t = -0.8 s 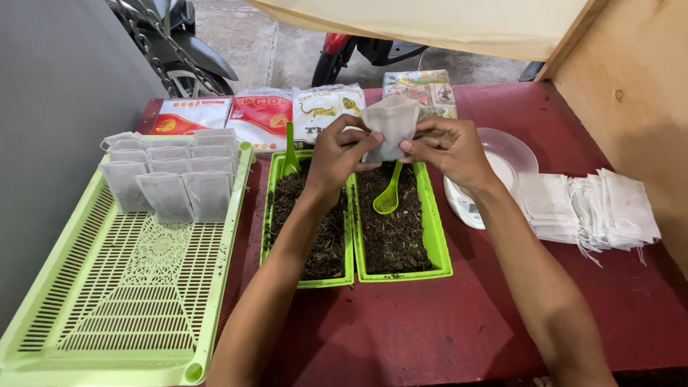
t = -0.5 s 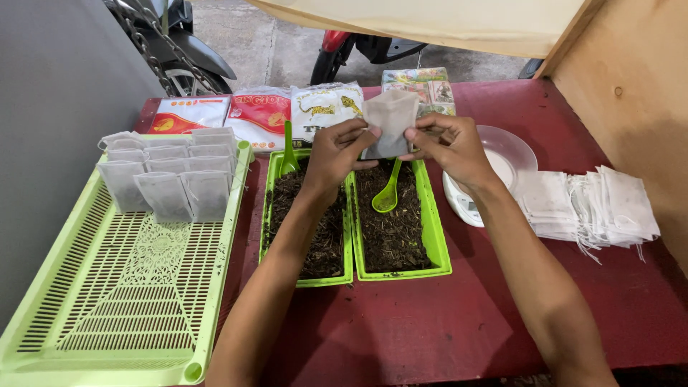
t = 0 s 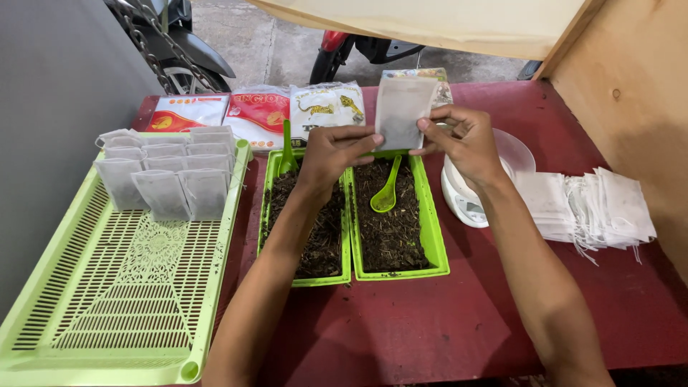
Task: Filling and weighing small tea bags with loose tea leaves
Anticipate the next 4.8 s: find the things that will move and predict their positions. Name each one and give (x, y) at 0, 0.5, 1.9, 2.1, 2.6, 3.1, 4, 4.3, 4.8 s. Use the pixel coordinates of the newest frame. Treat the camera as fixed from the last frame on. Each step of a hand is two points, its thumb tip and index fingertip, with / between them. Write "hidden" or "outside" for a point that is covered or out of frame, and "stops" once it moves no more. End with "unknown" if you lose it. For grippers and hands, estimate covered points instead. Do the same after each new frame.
filled white tea bag: (403, 114) (400, 119) (401, 140) (397, 139) (420, 137) (484, 131) (488, 153) (492, 146) (492, 145)
left hand: (380, 134)/(378, 128) (390, 142)/(381, 123) (396, 143)/(390, 142) (387, 144)/(382, 142) (403, 135)/(399, 131) (464, 135)/(460, 128) (472, 148)/(469, 148) (474, 142)/(475, 139) (462, 134)/(461, 123)
right hand: (420, 120)/(419, 116) (418, 125)/(420, 120) (424, 117)/(423, 124) (410, 136)/(413, 134) (431, 149)/(437, 145) (499, 141)/(505, 135) (510, 161)/(510, 154) (513, 153)/(512, 147) (531, 157)/(536, 136)

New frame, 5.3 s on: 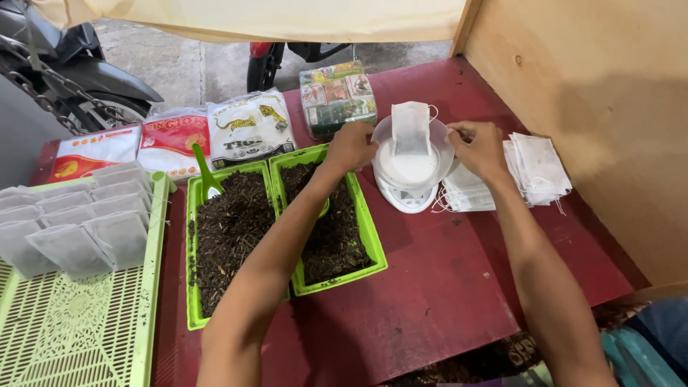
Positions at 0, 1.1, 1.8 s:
filled white tea bag: (411, 128) (376, 103) (380, 104)
clear plastic bowl: (412, 152) (377, 124) (379, 126)
left hand: (378, 138)/(379, 133) (345, 127)/(348, 117) (351, 129)/(354, 120)
right hand: (451, 132)/(446, 125) (376, 187)/(374, 168) (382, 204)/(372, 197)

